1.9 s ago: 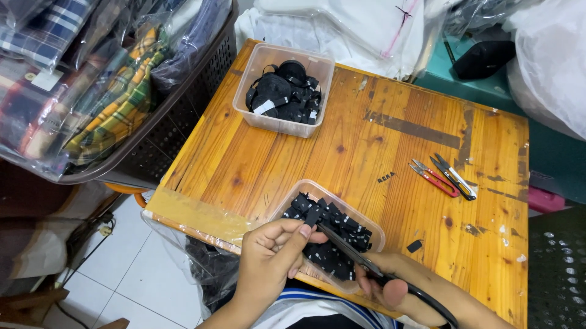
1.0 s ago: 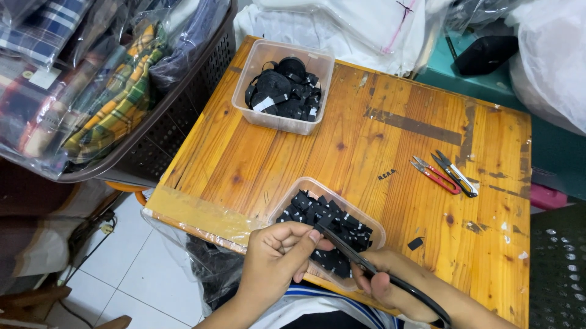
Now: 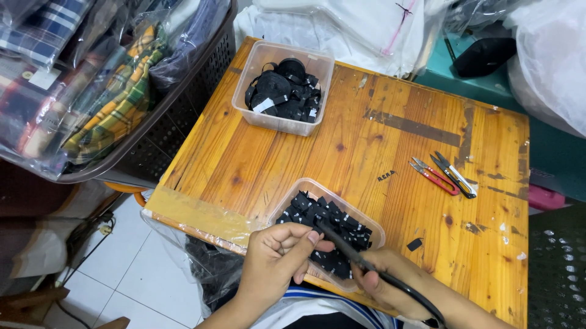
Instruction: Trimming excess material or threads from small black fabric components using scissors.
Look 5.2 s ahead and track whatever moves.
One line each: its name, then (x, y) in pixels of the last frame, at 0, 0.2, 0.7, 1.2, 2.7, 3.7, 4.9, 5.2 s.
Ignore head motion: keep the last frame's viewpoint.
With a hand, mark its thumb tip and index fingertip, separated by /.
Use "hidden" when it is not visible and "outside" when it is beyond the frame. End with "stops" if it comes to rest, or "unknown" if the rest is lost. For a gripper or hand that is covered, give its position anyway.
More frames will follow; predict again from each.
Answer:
large black scissors: (366, 265) (386, 252) (390, 249) (393, 265) (368, 270) (382, 257) (376, 270) (374, 271)
black fabric label strip: (320, 228) (333, 250) (351, 259) (323, 225) (322, 226) (347, 263) (311, 217) (316, 219)
left hand: (314, 233)/(324, 242) (323, 246)/(329, 250) (346, 264)/(349, 267) (317, 236)/(318, 238) (318, 234)/(323, 242) (347, 261)/(350, 269) (305, 227)/(311, 233) (309, 229)/(317, 237)
right hand: (366, 276)/(373, 289) (360, 261)/(355, 260) (364, 247)/(365, 256) (389, 307)/(377, 277) (352, 283)/(371, 288) (346, 260)/(352, 265) (363, 316)/(376, 288) (357, 315)/(370, 288)

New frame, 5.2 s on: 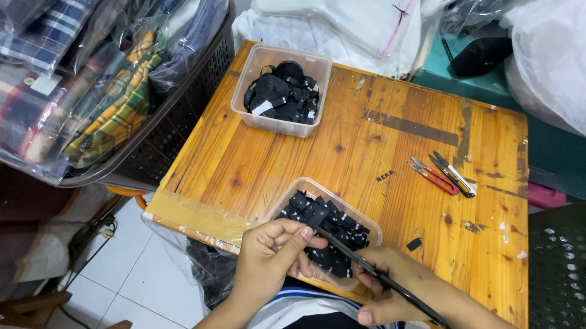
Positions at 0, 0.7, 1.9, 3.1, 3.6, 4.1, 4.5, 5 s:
large black scissors: (374, 271) (369, 271) (387, 255) (374, 272) (373, 272) (370, 273) stops
black fabric label strip: (315, 220) (321, 227) (347, 260) (314, 219) (310, 216) (320, 228) stops
left hand: (308, 231)/(316, 239) (316, 236)/(325, 245) (345, 270)/(344, 268) (306, 235)/(311, 234) (303, 231)/(307, 232) (315, 239)/(318, 242) stops
right hand: (356, 316)/(369, 289) (345, 293)/(375, 286) (355, 255)/(356, 260) (355, 316)/(368, 289) (366, 320)/(361, 289) (352, 315)/(374, 289) (339, 294)/(372, 285) (338, 285)/(369, 286)

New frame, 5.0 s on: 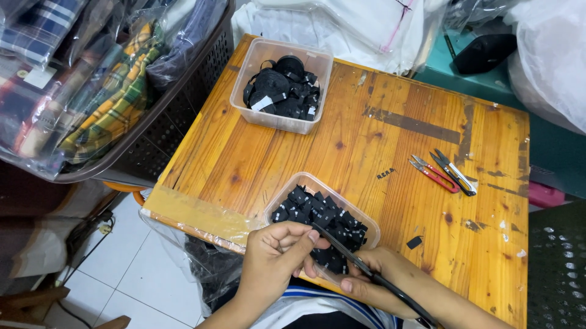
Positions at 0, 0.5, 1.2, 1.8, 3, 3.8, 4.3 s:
large black scissors: (368, 271) (387, 253) (404, 257) (390, 273) (374, 294) (367, 294) (366, 293)
black fabric label strip: (320, 227) (301, 235) (305, 279) (352, 278) (307, 244) (312, 254) (313, 256)
left hand: (314, 235)/(317, 239) (308, 235)/(315, 229) (322, 278)/(324, 279) (351, 280)/(353, 292) (295, 258)/(304, 252) (306, 259)/(313, 262) (306, 259)/(314, 262)
right hand: (338, 283)/(370, 283) (352, 257)/(362, 267) (369, 264)/(369, 270) (352, 278)/(356, 281) (367, 309)/(362, 313) (349, 299)/(370, 318) (347, 299)/(368, 313)

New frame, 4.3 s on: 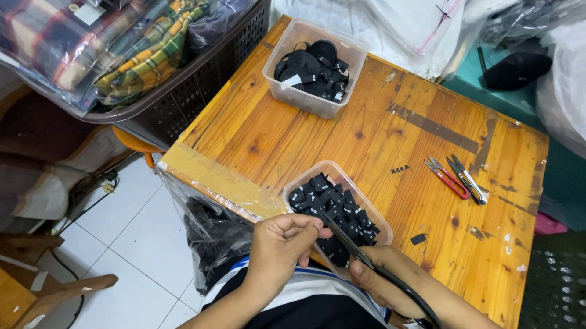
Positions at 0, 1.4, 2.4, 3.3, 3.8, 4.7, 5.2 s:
large black scissors: (370, 263) (382, 260) (396, 249) (387, 268) (380, 268) (376, 266) (374, 266)
black fabric label strip: (324, 220) (321, 219) (357, 253) (325, 211) (329, 221) stops
left hand: (317, 222)/(324, 227) (316, 220)/(321, 223) (352, 256)/(352, 255) (314, 220)/(318, 219) (324, 224)/(327, 229) stops
right hand: (352, 264)/(367, 285) (356, 263)/(346, 259) (363, 248)/(367, 257) (375, 287)/(365, 284) (364, 272)/(373, 293) (359, 268)/(370, 288) (356, 270)/(373, 287)

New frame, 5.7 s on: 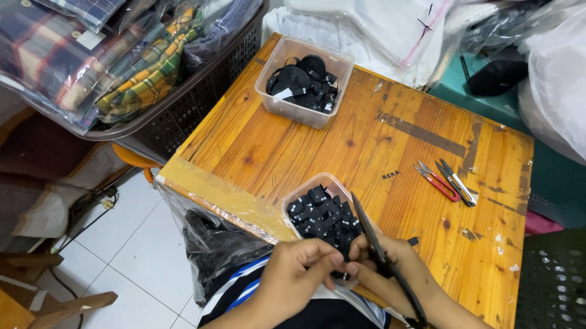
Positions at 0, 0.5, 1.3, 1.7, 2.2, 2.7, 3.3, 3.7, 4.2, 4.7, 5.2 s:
large black scissors: (382, 261) (399, 241) (371, 269) (364, 268) (362, 266) (363, 268) (378, 260) (390, 249) (395, 258) (371, 272) (364, 269)
black fabric label strip: (342, 268) (354, 254) (317, 217) (319, 225) (318, 225) (319, 225) (344, 262) (352, 255) (320, 223) (319, 225) (327, 232)
left hand: (341, 257)/(341, 266) (346, 261)/(349, 265) (307, 226)/(314, 227) (314, 229)/(321, 230) (315, 229)/(320, 231) (314, 228)/(321, 231) (341, 260)/(348, 264) (344, 260)/(343, 262) (312, 233)/(317, 231) (314, 232)/(318, 234) (323, 240)/(327, 242)
right hand: (345, 264)/(354, 263) (368, 243)/(373, 255) (362, 278)/(354, 290) (355, 265)/(362, 296) (349, 264)/(364, 292) (344, 267)/(364, 293) (342, 261)/(347, 261) (365, 251)/(365, 256) (373, 312)/(381, 272) (346, 284)/(362, 296) (346, 273)/(364, 291)

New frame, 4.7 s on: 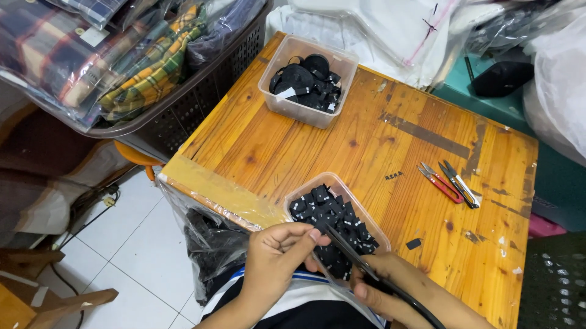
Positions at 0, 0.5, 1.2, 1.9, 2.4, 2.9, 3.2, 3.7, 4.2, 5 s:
large black scissors: (374, 274) (367, 271) (366, 270) (364, 270) (379, 264) (392, 248) (392, 267) (375, 271) (366, 271) (366, 271)
black fabric label strip: (321, 226) (329, 233) (327, 233) (327, 233) (346, 263) (349, 248) (321, 222) (320, 224) (325, 230) (324, 230)
left hand: (317, 233)/(321, 235) (325, 241)/(329, 243) (324, 239)/(328, 241) (323, 237)/(327, 240) (346, 263)/(349, 269) (337, 252)/(341, 255) (314, 232)/(316, 232) (314, 231)/(318, 233) (320, 235)/(323, 237) (319, 235)/(323, 236)
right hand: (349, 285)/(364, 298) (348, 275)/(365, 293) (345, 272)/(364, 291) (344, 278)/(363, 290) (350, 262)/(352, 262) (365, 252)/(364, 246) (373, 316)/(363, 273) (351, 278)/(367, 295) (347, 276)/(360, 290) (344, 276)/(358, 291)

